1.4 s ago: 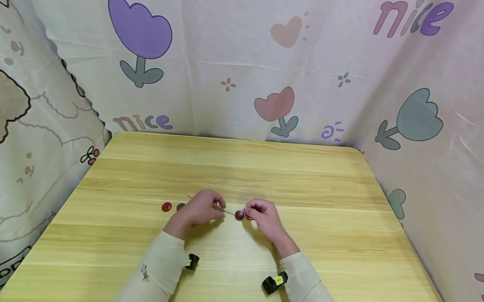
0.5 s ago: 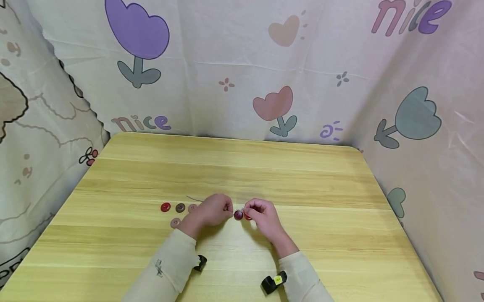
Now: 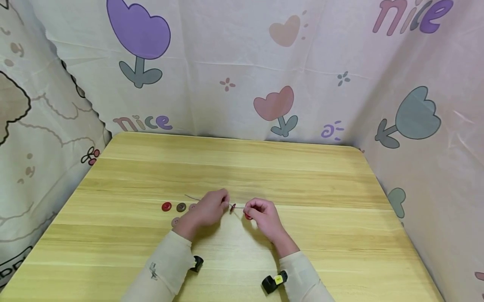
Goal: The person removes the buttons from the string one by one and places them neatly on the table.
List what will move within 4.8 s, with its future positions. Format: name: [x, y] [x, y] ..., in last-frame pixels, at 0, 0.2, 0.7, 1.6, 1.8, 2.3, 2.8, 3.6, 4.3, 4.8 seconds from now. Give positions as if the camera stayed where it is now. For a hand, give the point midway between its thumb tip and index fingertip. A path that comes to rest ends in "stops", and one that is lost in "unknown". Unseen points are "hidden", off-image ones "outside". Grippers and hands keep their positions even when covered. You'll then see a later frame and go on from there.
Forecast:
dark maroon button: [232, 208] [229, 206] [224, 204] [212, 201] [208, 199] [197, 197] [189, 197] [180, 197] [172, 199] [164, 200]
thin beige string: [228, 205] [228, 204] [230, 204] [223, 202] [222, 203] [220, 203] [217, 201] [213, 202] [210, 203] [207, 204]
left hand: [222, 206] [220, 201] [223, 207] [210, 206] [205, 204] [195, 202] [188, 202] [178, 200] [169, 202] [163, 203]

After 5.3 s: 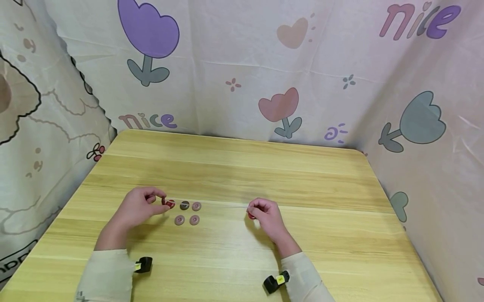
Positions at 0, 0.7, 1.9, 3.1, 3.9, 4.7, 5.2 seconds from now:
dark maroon button: [163, 201] [162, 217] [165, 218] stops
thin beige string: [209, 206] [213, 212] [212, 212] [214, 212] [238, 209] [245, 209] [244, 207]
left hand: [161, 203] [158, 223] [163, 223] [195, 204] [228, 209] [239, 213] [238, 209]

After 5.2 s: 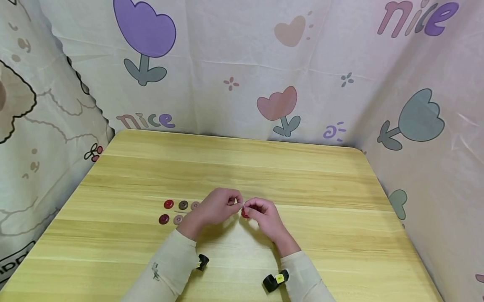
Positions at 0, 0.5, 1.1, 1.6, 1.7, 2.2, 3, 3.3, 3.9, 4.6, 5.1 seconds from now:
bright red button: [245, 214] [242, 208] [245, 205] [246, 205] [247, 205] [246, 203] [238, 204] [233, 202] [219, 198] [208, 195] [199, 192]
thin beige string: [243, 206] [243, 203] [240, 202] [240, 201] [241, 201] [190, 211] [244, 204] [239, 204] [232, 203] [226, 201] [222, 199]
left hand: [237, 209] [237, 207] [232, 205] [232, 200] [232, 199] [244, 208] [234, 209] [228, 208] [214, 204] [202, 200] [194, 197]

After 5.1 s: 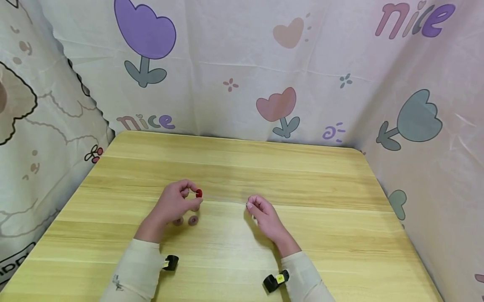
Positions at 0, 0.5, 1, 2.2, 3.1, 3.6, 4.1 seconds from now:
bright red button: [199, 193] [192, 192] [184, 192] [165, 189] [155, 189] stops
thin beige string: [222, 200] [219, 199] [217, 198] [210, 197] [205, 197] [205, 197] [213, 206]
left hand: [194, 198] [186, 196] [179, 195] [159, 192] [148, 192] [146, 193] [147, 196]

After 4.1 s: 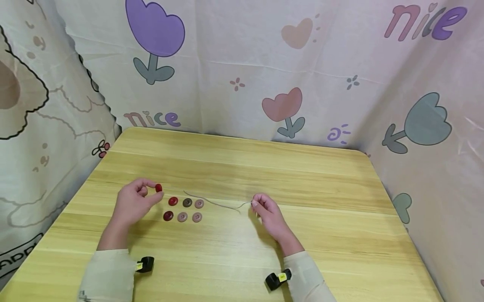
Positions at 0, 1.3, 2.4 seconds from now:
bright red button: [159, 188] [191, 226] [193, 230]
left hand: [152, 192] [183, 231] [186, 235]

